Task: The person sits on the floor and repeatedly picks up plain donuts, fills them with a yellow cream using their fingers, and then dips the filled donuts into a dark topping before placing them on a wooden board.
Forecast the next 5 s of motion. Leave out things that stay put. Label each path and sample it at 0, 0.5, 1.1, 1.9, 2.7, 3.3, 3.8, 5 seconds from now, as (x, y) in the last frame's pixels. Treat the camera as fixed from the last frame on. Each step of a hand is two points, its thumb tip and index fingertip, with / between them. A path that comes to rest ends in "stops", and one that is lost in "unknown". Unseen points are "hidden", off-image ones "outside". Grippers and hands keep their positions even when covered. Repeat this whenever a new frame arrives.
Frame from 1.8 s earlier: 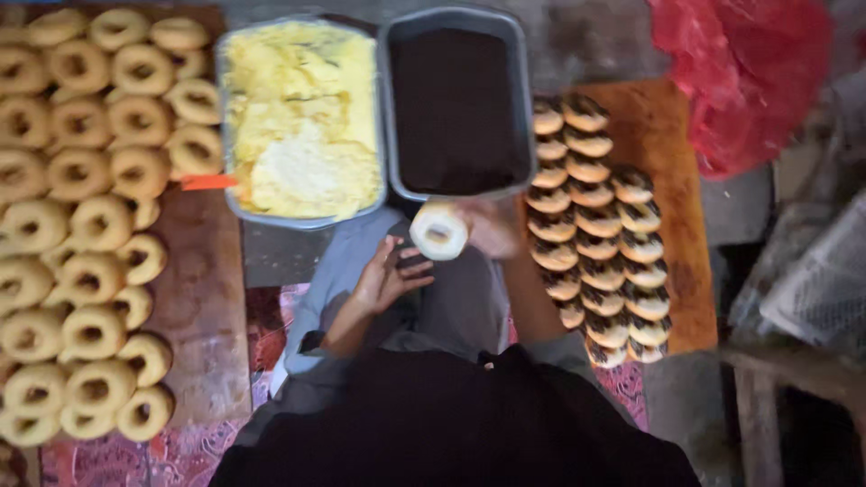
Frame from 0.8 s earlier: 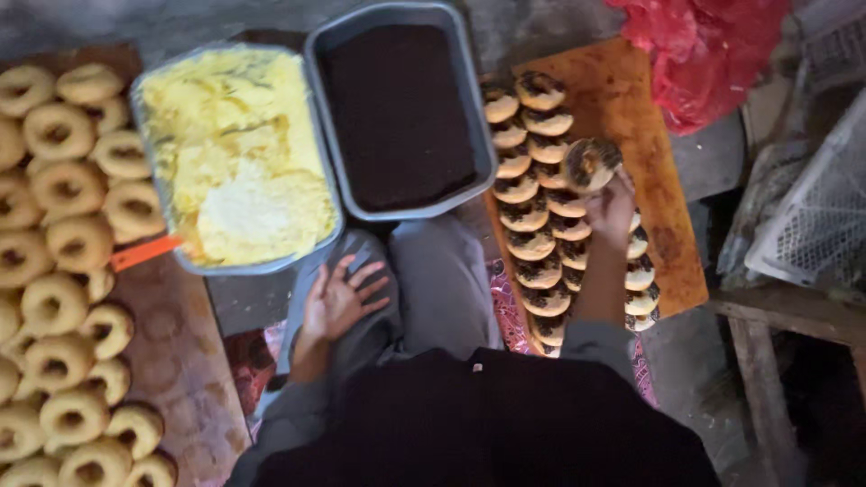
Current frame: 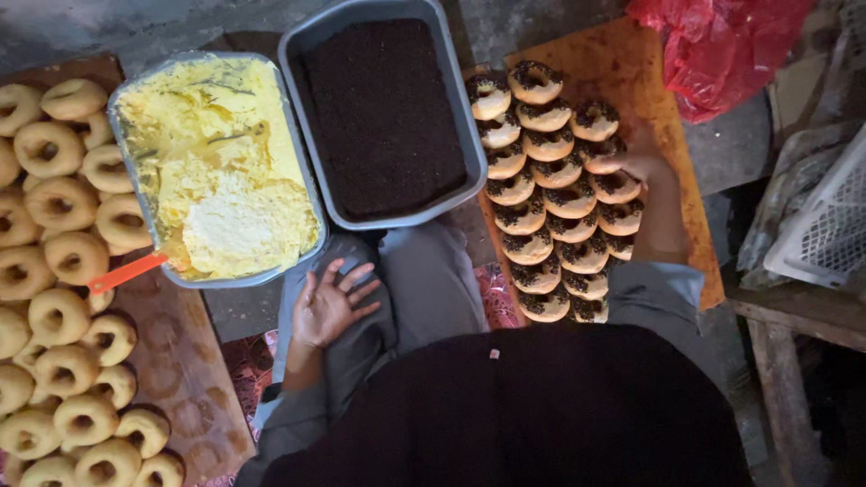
ring donut: (107, 467) (107, 467) (107, 467) (85, 480) (177, 381) (198, 235) (198, 235) (213, 330)
ring donut: (49, 476) (49, 476) (49, 476) (49, 476) (179, 335) (224, 304) (234, 296) (219, 306)
left hand: (308, 273)/(341, 262) (304, 275)/(337, 263) (307, 272)/(338, 262) (97, 472)/outside (202, 362)/(160, 357) (183, 313)/(210, 289) (187, 303)/(219, 277) (224, 324)/(228, 293)
right hand: (597, 162)/(631, 117) (579, 149)/(626, 94) (459, 142)/(456, 137) (351, 258)/(354, 253) (297, 336)/(281, 307) (231, 243)/(211, 234) (226, 236)/(205, 229) (263, 278)/(262, 273)

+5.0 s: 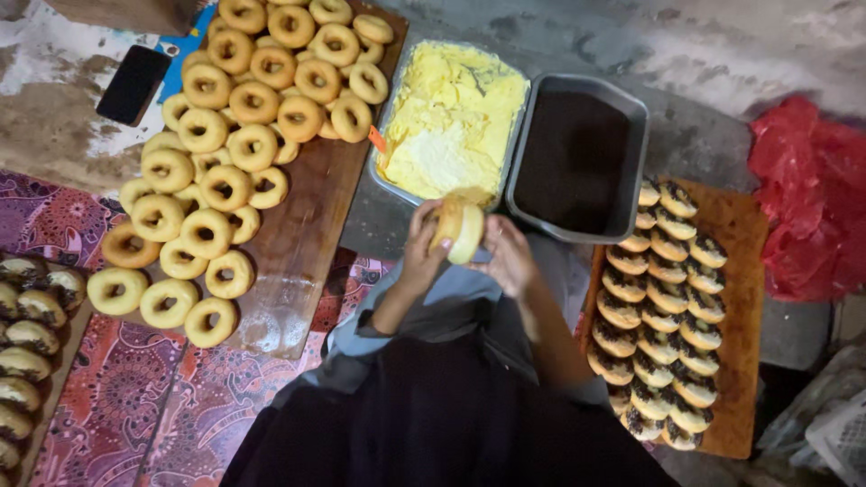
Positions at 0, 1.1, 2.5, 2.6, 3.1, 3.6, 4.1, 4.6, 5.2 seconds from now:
ring donut: (465, 233) (488, 234) (726, 255) (721, 257) (713, 247) stops
ring donut: (444, 226) (443, 235) (486, 271) (487, 272) (493, 284) (557, 209) (598, 231) (764, 252) (712, 220)
left hand: (446, 239)/(450, 222) (415, 221)/(442, 214) (461, 251)/(483, 260) (463, 251)/(483, 259) (483, 256)/(503, 270) (493, 234)/(517, 249) (481, 240)/(506, 253) (509, 264)/(524, 250) (513, 268)/(522, 259)
right hand: (489, 226)/(480, 224) (491, 264)/(490, 223) (747, 255)/(753, 252) (740, 255)/(742, 251) (566, 255)/(553, 245) (563, 207)/(567, 194) (628, 233)/(616, 225) (788, 269)/(785, 261) (729, 252)/(728, 249)

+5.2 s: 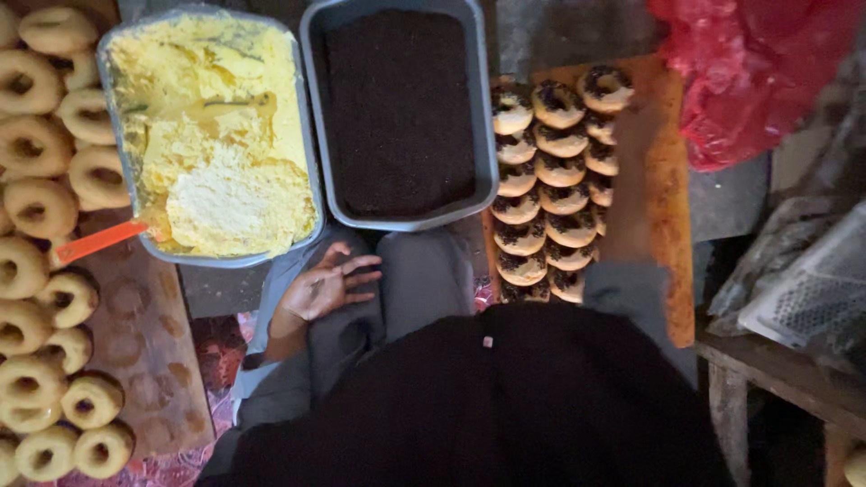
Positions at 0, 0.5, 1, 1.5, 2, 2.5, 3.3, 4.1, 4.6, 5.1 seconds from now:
ring donut: (101, 450) (101, 450) (79, 413) (94, 347) (262, 312) (233, 312) (229, 174) (189, 269) (185, 271) (204, 298)
ring donut: (91, 402) (91, 402) (91, 402) (82, 358) (271, 272) (227, 291) (228, 282) (211, 268) (208, 266) (210, 280)
left hand: (335, 271)/(346, 251) (185, 313)/(190, 321) (49, 407)/(29, 459) (80, 348)/(51, 366) (246, 307)/(231, 276) (173, 305)/(209, 285) (182, 296)/(196, 281) (157, 276)/(180, 250) (154, 278)/(180, 252) (171, 316)/(177, 277)
right hand: (622, 112)/(622, 107) (402, 256)/(396, 246) (362, 260)/(357, 252) (356, 260)/(350, 251) (276, 312)/(268, 279) (237, 342)/(216, 326) (239, 185)/(219, 170) (205, 269)/(184, 257) (208, 276)/(185, 254) (208, 294)/(202, 267)

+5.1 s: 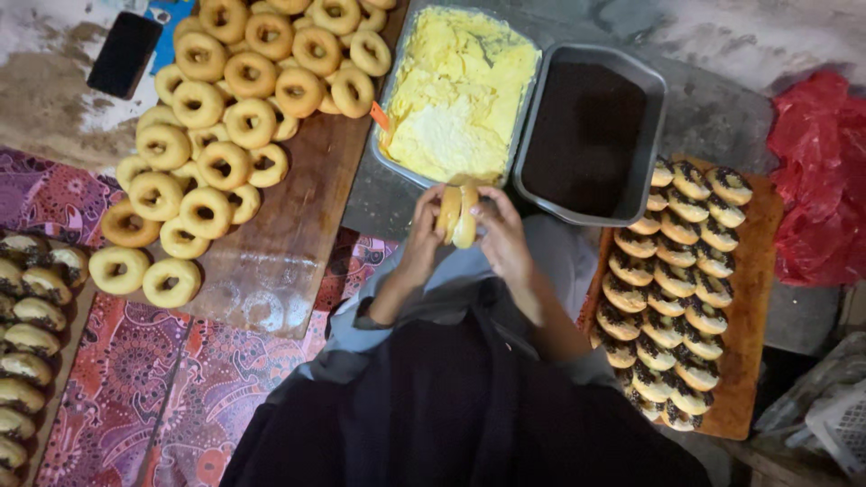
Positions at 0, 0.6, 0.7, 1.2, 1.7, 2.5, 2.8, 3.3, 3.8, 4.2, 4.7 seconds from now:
ring donut: (467, 216) (472, 224) (486, 223) (477, 222) (481, 224) (596, 221) (711, 361) (734, 464) (709, 434) stops
ring donut: (448, 214) (436, 221) (434, 224) (464, 216) (447, 215) (477, 257) (464, 252) (461, 250) (485, 262) (549, 234) (564, 199)
left hand: (438, 220)/(440, 198) (408, 206)/(439, 202) (409, 203)/(440, 201) (446, 220)/(468, 200) (425, 211)/(450, 202) (457, 246)/(478, 245) (453, 242)/(475, 242) (458, 242)/(481, 243) (482, 246)/(510, 257) (479, 237)/(495, 241) (470, 234)/(488, 237)
right hand: (470, 215)/(472, 196) (470, 260)/(459, 241) (471, 260)/(467, 244) (483, 243)/(491, 221) (487, 263)/(479, 223) (636, 230)/(627, 218) (740, 387)/(739, 375) (765, 486)/(765, 476) (746, 392)/(739, 379) (579, 225)/(560, 216) (583, 193)/(574, 188)

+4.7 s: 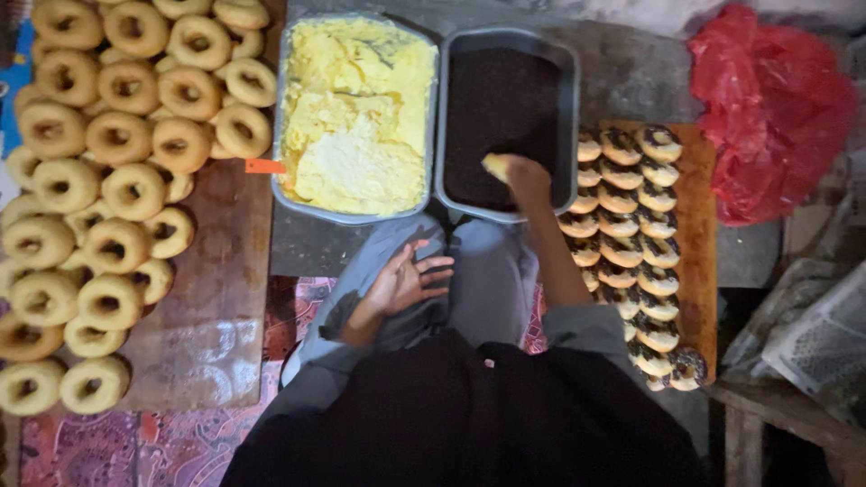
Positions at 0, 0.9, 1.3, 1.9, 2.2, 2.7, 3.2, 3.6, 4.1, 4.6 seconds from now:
ring donut: (501, 168) (718, 343) (691, 331) stops
ring donut: (93, 386) (93, 386) (93, 386) (93, 391) (63, 385) (115, 281) (295, 296) (328, 264) (303, 202) (291, 227)
ring donut: (110, 302) (110, 302) (110, 302) (110, 302) (110, 302) (136, 269) (322, 259) (323, 250) (316, 234) (323, 238)
left hand: (406, 246)/(427, 242) (411, 243)/(433, 244) (296, 260)/(315, 260) (98, 383)/(91, 425) (61, 385)/(32, 414) (120, 275)/(74, 314) (303, 290)/(288, 255) (311, 237)/(306, 233) (282, 231)/(310, 218) (299, 235)/(321, 215)
right hand: (516, 160)/(507, 157) (753, 345)/(743, 344) (735, 363)/(735, 370) (593, 229)/(590, 229) (587, 215)/(583, 213) (522, 202)/(521, 193) (376, 265)/(366, 237) (362, 264)/(357, 242) (345, 233)/(326, 215) (344, 237)/(326, 223)

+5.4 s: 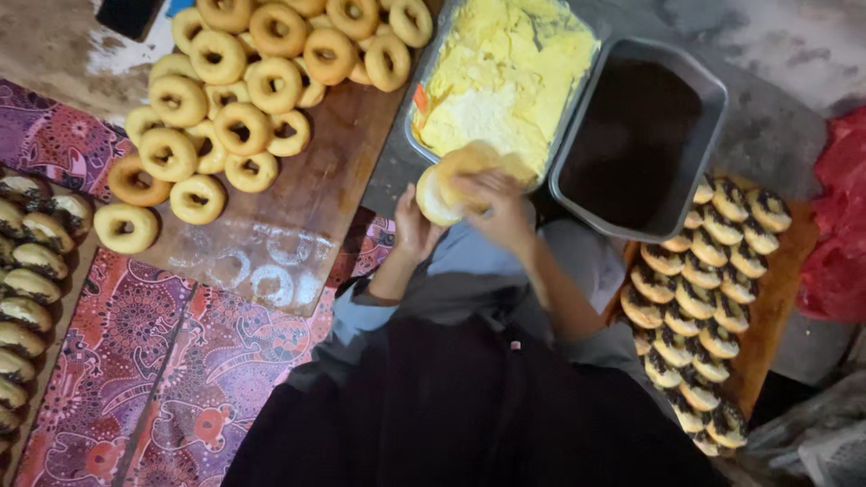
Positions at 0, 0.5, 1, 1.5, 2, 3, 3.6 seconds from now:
ring donut: (468, 177) (495, 195) (586, 179) (744, 341) (766, 406) (751, 408) (751, 408)
ring donut: (438, 196) (460, 204) (498, 234) (519, 240) (537, 244) (581, 173) (689, 283)
left hand: (414, 188)/(442, 182) (430, 189)/(456, 182) (468, 222)/(493, 224) (477, 218)/(499, 217) (488, 218)/(513, 218) (496, 215)/(514, 217) (496, 215)/(520, 219)
right hand: (462, 210)/(460, 184) (510, 229)/(499, 195) (586, 190)/(584, 172) (750, 363)/(765, 348) (789, 429)/(795, 424) (573, 170)/(579, 159) (717, 305)/(714, 282)

